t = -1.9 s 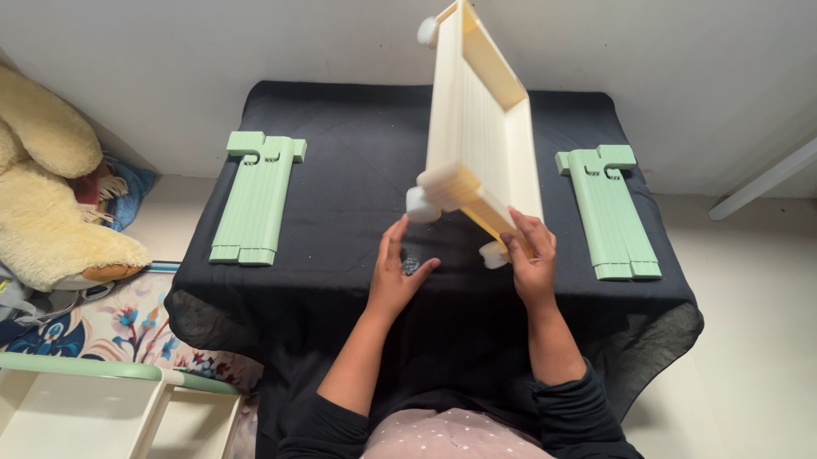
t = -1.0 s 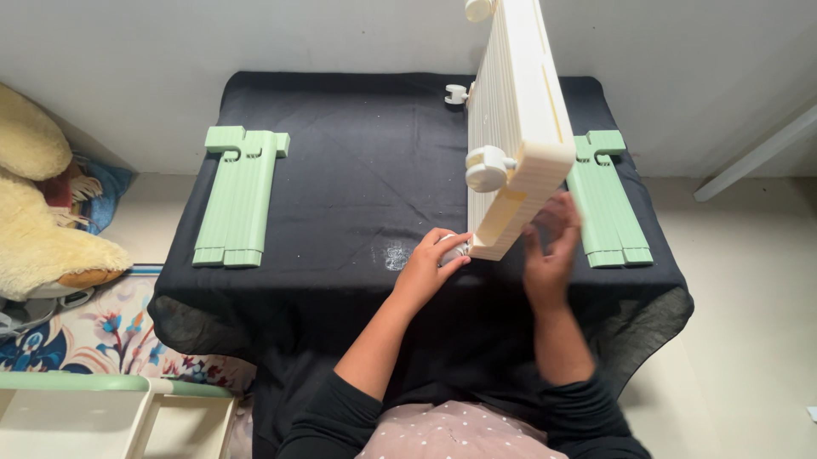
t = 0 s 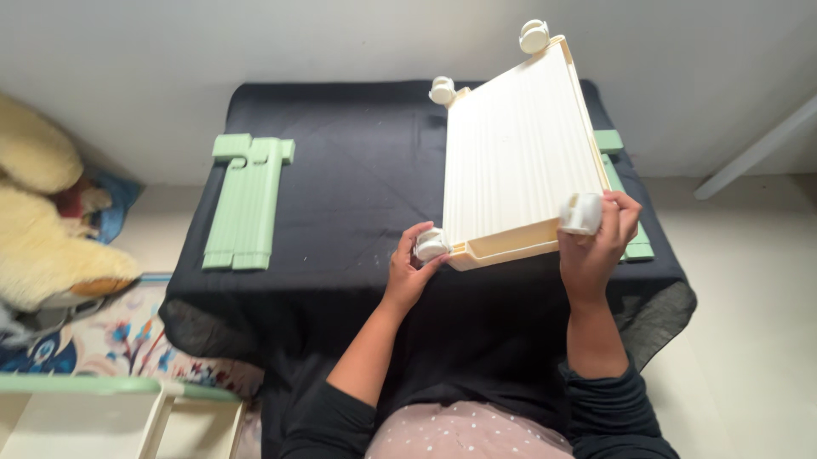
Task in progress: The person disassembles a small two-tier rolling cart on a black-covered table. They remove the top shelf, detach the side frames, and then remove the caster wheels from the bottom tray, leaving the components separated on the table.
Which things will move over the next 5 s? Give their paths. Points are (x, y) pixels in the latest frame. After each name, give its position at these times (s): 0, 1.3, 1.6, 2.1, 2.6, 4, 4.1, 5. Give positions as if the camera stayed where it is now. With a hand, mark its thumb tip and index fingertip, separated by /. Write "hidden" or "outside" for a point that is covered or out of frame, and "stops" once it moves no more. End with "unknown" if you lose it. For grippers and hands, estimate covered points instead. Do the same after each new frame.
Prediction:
cream plastic tray: (521, 159) (457, 161) (454, 161) (437, 151) (458, 148) (462, 153) stops
white caster wheel: (430, 244) (406, 230) (411, 235) (464, 208) (535, 226) (558, 239) stops
white caster wheel: (581, 213) (539, 221) (536, 217) (543, 232) hidden (538, 272) stops
white caster wheel: (534, 36) (477, 66) (471, 69) (460, 78) (482, 104) (476, 112) stops
white caster wheel: (442, 89) (386, 71) (381, 74) (382, 44) (460, 25) (455, 33) stops
left hand: (448, 256)/(432, 223) (426, 247)/(399, 215) (412, 249)/(405, 230) (437, 224)/(414, 202) (497, 234)/(464, 204) (508, 255)/(490, 237) (507, 255)/(491, 237) (508, 255)/(497, 233)
right hand: (558, 213)/(587, 204) (516, 222)/(549, 203) (443, 256)/(466, 204) (442, 220)/(453, 189) (511, 234)/(532, 195) (529, 253)/(535, 222) (529, 252)/(534, 222) (537, 251)/(544, 222)

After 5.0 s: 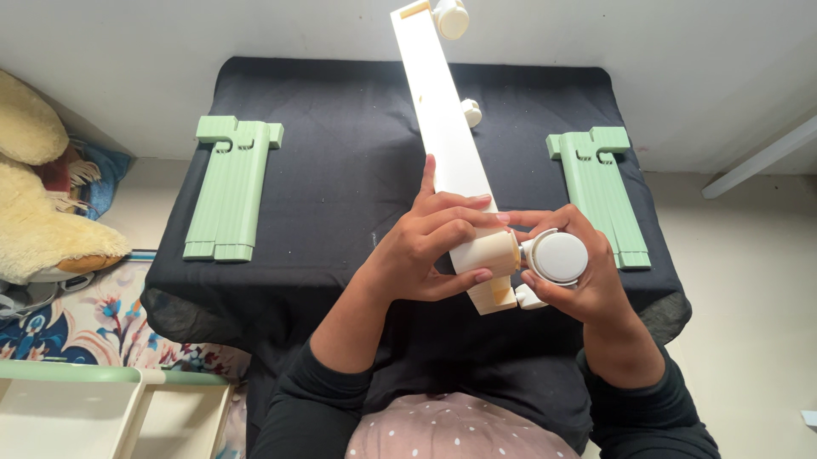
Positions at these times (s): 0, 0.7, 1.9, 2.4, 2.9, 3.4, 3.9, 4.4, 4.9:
cream plastic tray: (452, 159) (450, 158) (423, 163) (420, 172) (411, 188) (401, 147) (366, 140) (345, 141) (344, 141)
white caster wheel: (554, 256) (562, 236) (561, 235) (581, 242) stops
white caster wheel: (529, 297) (529, 304) (519, 284) (523, 274) (517, 238) (427, 194) (348, 221) (309, 232) (312, 245)
white caster wheel: (471, 112) (497, 112) (503, 90) (490, 82) (454, 71) (361, 3) (299, 6) (276, 13) (275, 11)
white caster wheel: (451, 18) (470, 16) (430, 25) (397, 39) (348, 78) (309, 104) (292, 115) (282, 124) (280, 121)
left hand: (493, 276)/(483, 250) (446, 260)/(416, 249) (376, 271)/(339, 247) (367, 276)/(340, 258) (352, 280)/(335, 254) (374, 285)/(353, 271) (336, 296)/(304, 275) (357, 250)/(327, 195) (351, 244)/(347, 199)
right hand: (526, 272)/(536, 241) (553, 247)/(540, 227) (547, 241)/(574, 225) (517, 314)/(531, 257) (506, 255)/(525, 227) (429, 216)/(439, 171) (375, 235)/(373, 182) (359, 239)/(361, 195) (361, 251)/(359, 203)

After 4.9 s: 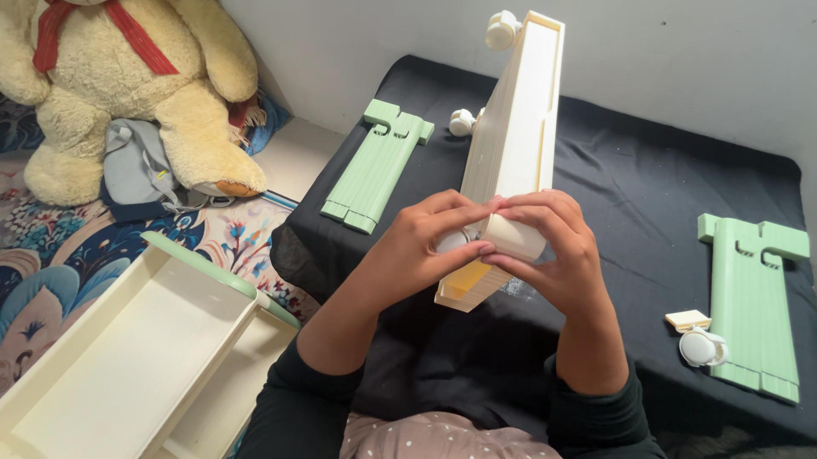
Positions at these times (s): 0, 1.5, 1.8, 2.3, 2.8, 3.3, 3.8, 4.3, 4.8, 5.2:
cream plastic tray: (511, 156) (507, 159) (515, 149) (526, 136) (526, 146) (549, 135) (555, 153) (609, 201) (639, 228) (632, 206)
white caster wheel: (454, 238) (450, 252) (482, 248) (575, 246) (665, 321) stops
white caster wheel: (502, 29) (484, 29) (489, 27) (515, 29) (540, 30) (568, 31) (660, 61) (758, 92) outside (794, 190)
white caster wheel: (462, 122) (444, 122) (451, 117) (476, 121) (493, 114) (511, 107) (532, 99) (619, 106) (689, 99) (720, 110)
left hand: (486, 250)/(496, 208) (469, 251)/(479, 212) (485, 239)/(493, 209) (585, 238)/(582, 202) (532, 220)/(529, 205) (548, 215)/(550, 208) (556, 268)/(565, 268) (504, 339)/(507, 343) (500, 362)/(507, 284) (500, 293)/(512, 251)
right hand: (485, 259)/(504, 215) (524, 262)/(532, 222) (536, 250)/(581, 202) (603, 242)/(570, 202) (676, 321)/(693, 318) (658, 339)/(713, 339) (640, 314)/(664, 306) (662, 177)/(709, 140) (735, 234)/(761, 186) (619, 266)/(650, 227)

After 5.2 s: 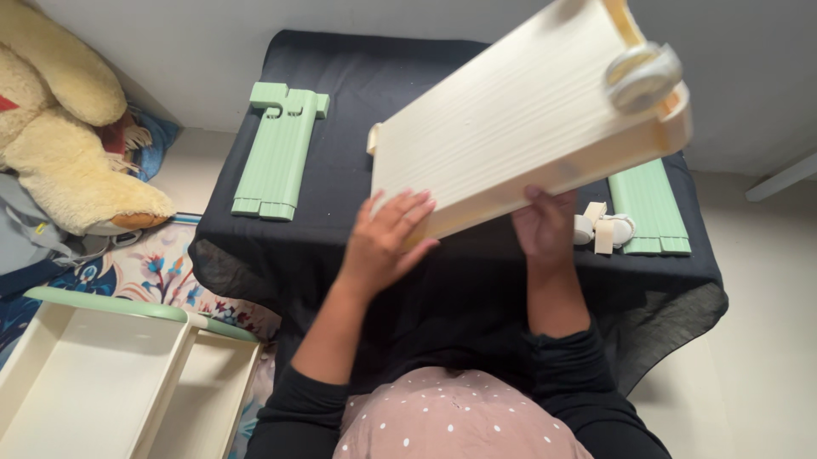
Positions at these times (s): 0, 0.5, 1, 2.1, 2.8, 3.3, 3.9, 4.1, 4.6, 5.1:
cream plastic tray: (523, 128) (506, 154) (527, 142) (454, 123) (446, 127) stops
white caster wheel: (642, 77) (626, 145) (573, 217) (396, 268) (394, 269) (393, 270) (392, 273) (392, 273) (392, 276) (399, 275)
white caster wheel: (566, 16) (599, 22) (661, 23) (428, 81) (419, 85) (414, 82) (410, 84) (410, 83) (410, 85) (416, 77)
left hand: (433, 242)/(430, 198) (464, 231)/(467, 197) (450, 209)/(444, 173) (426, 267)/(412, 216) (421, 268)/(415, 224) (420, 268)/(414, 227) (419, 268)/(415, 226) (418, 268)/(414, 226) (419, 269)/(415, 227) (419, 267)/(418, 232)
right hand: (528, 186)/(546, 143) (618, 216)/(673, 174) (556, 250)/(630, 202) (422, 262)/(432, 232) (422, 257)/(432, 233) (420, 258)/(431, 234) (422, 260)/(433, 236) (422, 259)/(432, 236) (425, 258)/(433, 236) (434, 255)/(442, 228)

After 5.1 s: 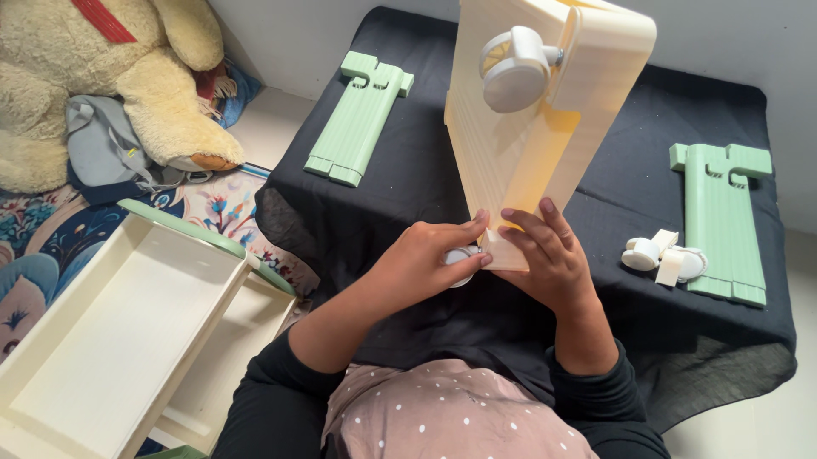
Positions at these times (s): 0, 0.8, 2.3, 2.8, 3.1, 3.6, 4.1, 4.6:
cream plastic tray: (536, 121) (572, 109) (538, 130) (518, 128) (501, 119) (455, 112) (441, 92) (460, 119)
white caster wheel: (462, 263) (515, 300) (596, 231) (596, 231) (596, 231) (579, 223) (661, 220) (644, 220)
white caster wheel: (516, 69) (627, 44) (557, 87) (553, 142) (497, 157) (397, 175) (383, 177) (397, 213)
left hand: (481, 260)/(486, 225) (530, 296)/(529, 286) (515, 251)/(502, 198) (505, 247)/(488, 234) (504, 234)/(472, 204) (481, 237)/(431, 196) (477, 241)/(428, 198) (497, 261)/(449, 220)
right hand: (492, 253)/(507, 227) (528, 234)/(562, 201) (486, 261)/(513, 235) (492, 260)/(530, 245) (491, 257)/(503, 242) (566, 241)/(573, 223) (654, 226)/(661, 216) (546, 255)/(602, 181)

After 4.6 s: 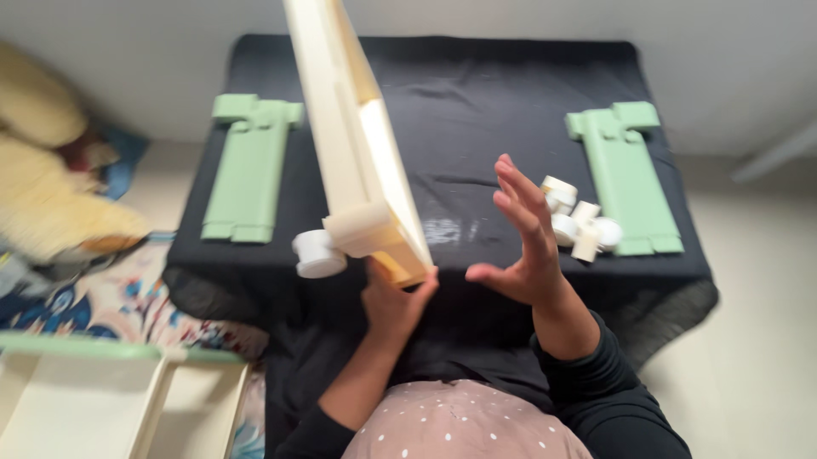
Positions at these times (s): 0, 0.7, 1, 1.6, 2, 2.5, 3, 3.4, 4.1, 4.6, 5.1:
cream plastic tray: (357, 140) (379, 130) (386, 127) (404, 122) (403, 121) (392, 133) (421, 129) (466, 135) (340, 178) (372, 171) (369, 163)
white caster wheel: (319, 252) (361, 245) (370, 252) (360, 246) (351, 246) (338, 253) (348, 261) (380, 265) (226, 310) (239, 309) (373, 258)
left hand: (434, 272)/(376, 244) (394, 285)/(344, 211) (414, 252)/(388, 200) (397, 241)/(393, 208) (385, 241)/(383, 211) (368, 244)/(365, 203) (368, 251)/(367, 222) (388, 254)/(388, 232) (207, 300)/(200, 277) (222, 298)/(217, 276) (371, 248)/(369, 225)
right hand: (462, 276)/(491, 192) (410, 234)/(392, 197) (426, 225)/(407, 190) (431, 231)/(406, 199) (430, 232)/(398, 202) (431, 227)/(400, 196) (435, 216)/(469, 171) (529, 205)/(565, 176) (327, 294)/(289, 284) (301, 277)/(288, 266) (403, 256)/(393, 215)

